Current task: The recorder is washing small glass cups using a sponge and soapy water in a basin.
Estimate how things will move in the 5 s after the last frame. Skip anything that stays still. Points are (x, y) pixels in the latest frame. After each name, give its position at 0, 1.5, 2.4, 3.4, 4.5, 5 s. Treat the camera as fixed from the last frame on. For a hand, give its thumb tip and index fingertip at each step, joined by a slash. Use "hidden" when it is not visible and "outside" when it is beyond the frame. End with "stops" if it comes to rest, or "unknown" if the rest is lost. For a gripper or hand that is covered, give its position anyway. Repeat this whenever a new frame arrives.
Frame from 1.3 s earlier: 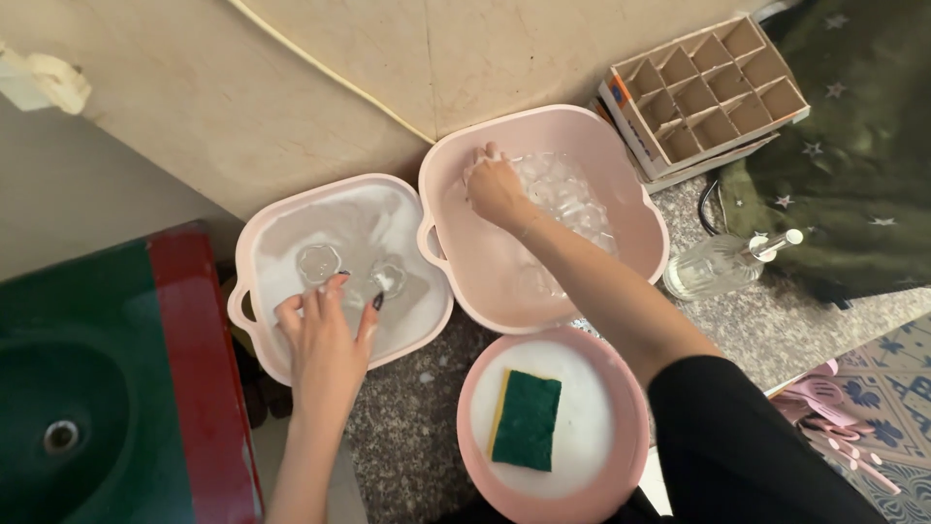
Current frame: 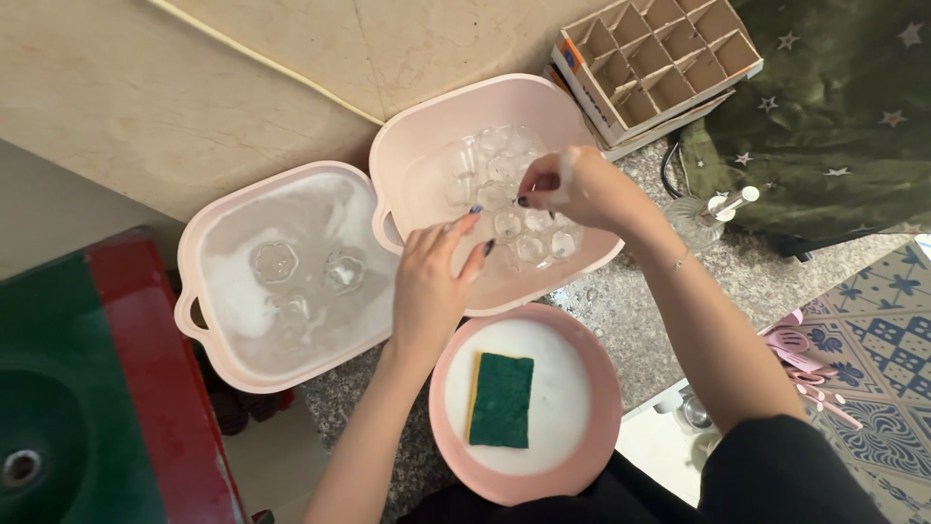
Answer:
small metal disc: (518, 201) (529, 255) (655, 311) hidden (641, 312) (641, 312)
left hand: (479, 249)/(473, 214) (536, 271)/(537, 246) (653, 310)/(666, 304) (536, 305)/(527, 280) (517, 312)/(506, 288) (511, 312)/(502, 288)
right hand: (532, 202)/(528, 192) (580, 245)/(579, 236) (732, 354)/(728, 350) (646, 298)/(651, 300) (592, 241)/(587, 243) (597, 246)/(592, 246)

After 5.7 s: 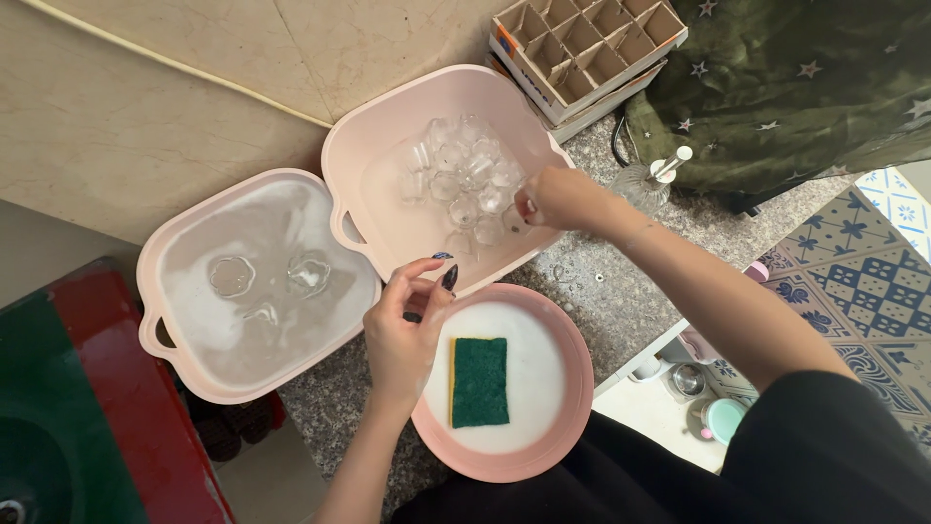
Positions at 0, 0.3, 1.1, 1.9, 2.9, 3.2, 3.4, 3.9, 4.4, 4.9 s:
small metal disc: hidden (526, 208) hidden (590, 237) (640, 281) (647, 279) (667, 286) (640, 285) (637, 277) hidden
left hand: (447, 286)/(440, 264) (460, 265)/(456, 243) (536, 236)/(541, 217) (560, 225)/(590, 222) (621, 257)/(629, 265) (631, 261)/(635, 268) (626, 253)/(629, 253) (595, 258)/(608, 250) (540, 228)/(542, 220) (435, 248)/(437, 239)
right hand: (534, 220)/(529, 218) (534, 210)/(533, 203) (610, 243)/(605, 239) (618, 259)/(621, 237) (648, 295)/(648, 275) (656, 293)/(653, 280) (672, 291)/(669, 282) (645, 290)/(647, 284) (658, 269)/(657, 264) (533, 193)/(545, 182)

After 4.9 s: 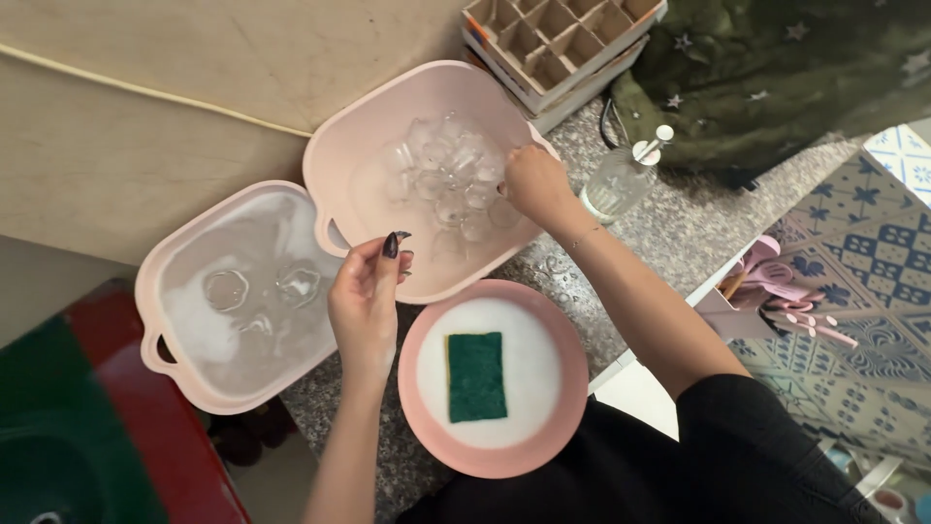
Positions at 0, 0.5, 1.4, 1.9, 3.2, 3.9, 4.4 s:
left hand: (390, 252)/(395, 243) (355, 265)/(358, 252) (339, 272)/(344, 259) (326, 279)/(335, 265) (330, 287)/(343, 275) stops
right hand: (505, 188)/(517, 176) (455, 216)/(453, 213) (435, 164)/(434, 170) (388, 228)/(395, 222) (448, 168)/(447, 170) (454, 189)/(460, 187) (452, 181)/(452, 180)

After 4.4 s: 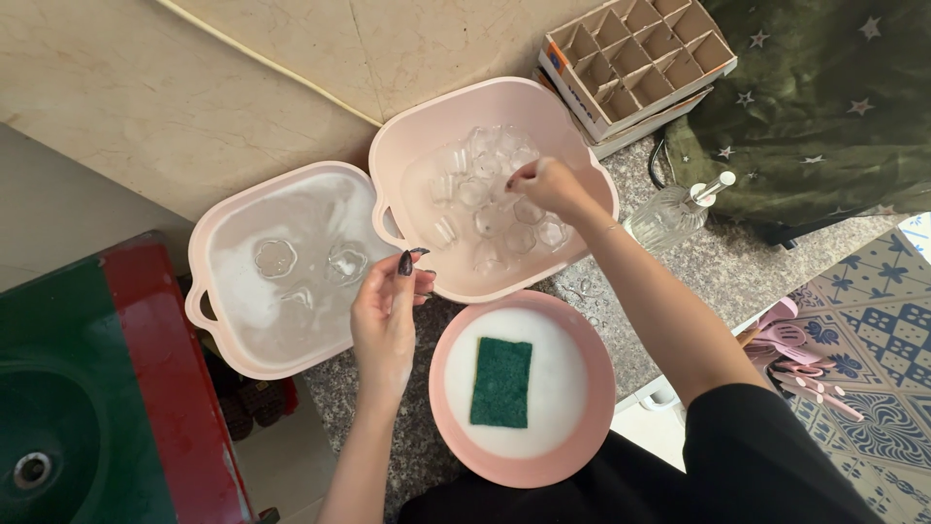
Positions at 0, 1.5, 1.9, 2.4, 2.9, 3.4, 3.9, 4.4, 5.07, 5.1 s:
small flower-shaped glass cup: (521, 180) (474, 199) (478, 207) (467, 208) (467, 203) (469, 202) (464, 204) (461, 206) stops
left hand: (407, 269)/(415, 258) (481, 207)/(476, 178) (455, 201)/(473, 198) (445, 190)/(468, 198) (455, 194)/(469, 192) (457, 188)/(473, 197) (445, 176)/(467, 210) (439, 180)/(465, 205) stops
right hand: (510, 188)/(509, 187) (496, 187)/(500, 210) (491, 190)/(490, 212) (482, 221)/(478, 212) (475, 218)/(488, 213) (470, 227)/(486, 213) (473, 231)/(479, 219) (471, 233)/(470, 222) (484, 209)/(478, 209) (486, 207)/(480, 206)

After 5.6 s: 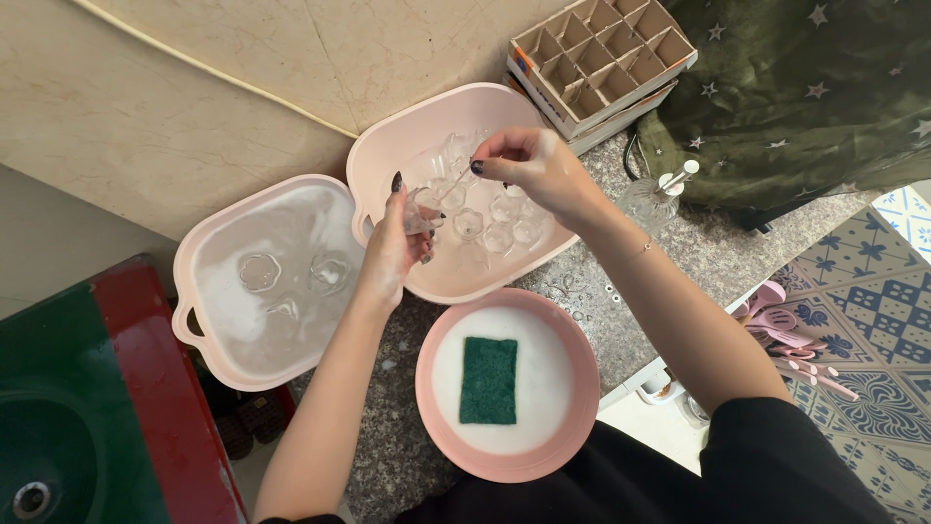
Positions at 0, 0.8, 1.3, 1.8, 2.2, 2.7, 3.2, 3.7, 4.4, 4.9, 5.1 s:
small flower-shaped glass cup: (420, 214) (394, 221) (415, 224) (456, 226) (462, 224) (472, 244) (457, 240) (460, 236) (471, 235) (452, 238) (458, 240)
thin candle wick: (457, 180) (460, 137) (578, 186) (609, 266) (603, 270) (597, 274) (591, 278) (591, 278) (591, 278) hidden hidden
small metal disc: hidden hidden hidden hidden hidden hidden (452, 242) (472, 240) (651, 285) (640, 289) (640, 289)
left hand: (398, 190)/(434, 216) (363, 201)/(408, 216) (388, 206)/(430, 221) (430, 204)/(465, 225) (435, 202)/(472, 224) (444, 205)/(484, 237) (426, 202)/(466, 229) (428, 203)/(466, 227) (442, 204)/(479, 233) (423, 213)/(461, 234) (433, 222)/(464, 235)
right hand: (480, 168)/(476, 167) (485, 122)/(476, 126) (598, 176)/(583, 179) (623, 257)/(617, 256) (607, 256)/(599, 250) (521, 254)/(484, 240) (476, 276)/(451, 251) (476, 271)/(466, 244) (647, 289)/(649, 283) (654, 272)/(653, 267) (588, 257)/(586, 247)

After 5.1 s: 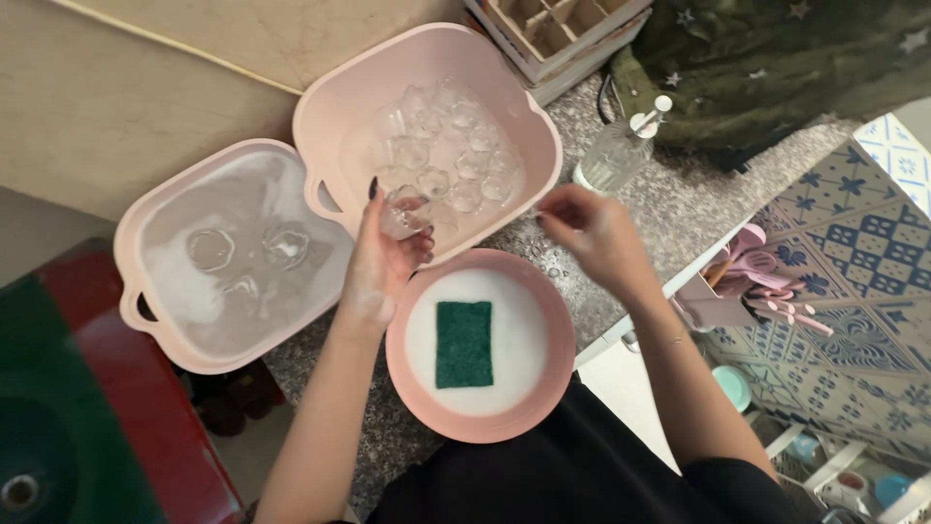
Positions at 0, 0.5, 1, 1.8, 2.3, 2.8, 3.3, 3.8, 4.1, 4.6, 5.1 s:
small flower-shaped glass cup: (406, 213) (363, 223) (400, 218) (444, 217) (471, 217) stops
small clear glass cup: hidden (422, 190) (428, 193) (411, 169) (355, 186) (351, 196) (358, 201) (428, 203) (440, 201) (411, 198) (392, 217)
small metal disc: hidden hidden hidden hidden hidden hidden (408, 154) (539, 191) (606, 245) (585, 256) hidden
left hand: (376, 196)/(413, 206) (351, 232)/(355, 202) (391, 235)/(390, 196) (411, 194)/(397, 153) (384, 202)/(352, 164) (379, 210)/(343, 169) (381, 219)/(350, 169) (447, 226)/(428, 172) (458, 221)/(439, 171) (431, 217)/(405, 170) (406, 236)/(383, 200)
right hand: (545, 221)/(543, 211) (439, 206)/(429, 201) (434, 188)/(435, 186) (430, 160)/(429, 165) (435, 206)/(447, 194) (451, 202)/(450, 190) (422, 162)/(416, 150) (547, 197)/(551, 191) (608, 248)/(610, 244) (590, 221)/(589, 214) (443, 149)/(438, 141)

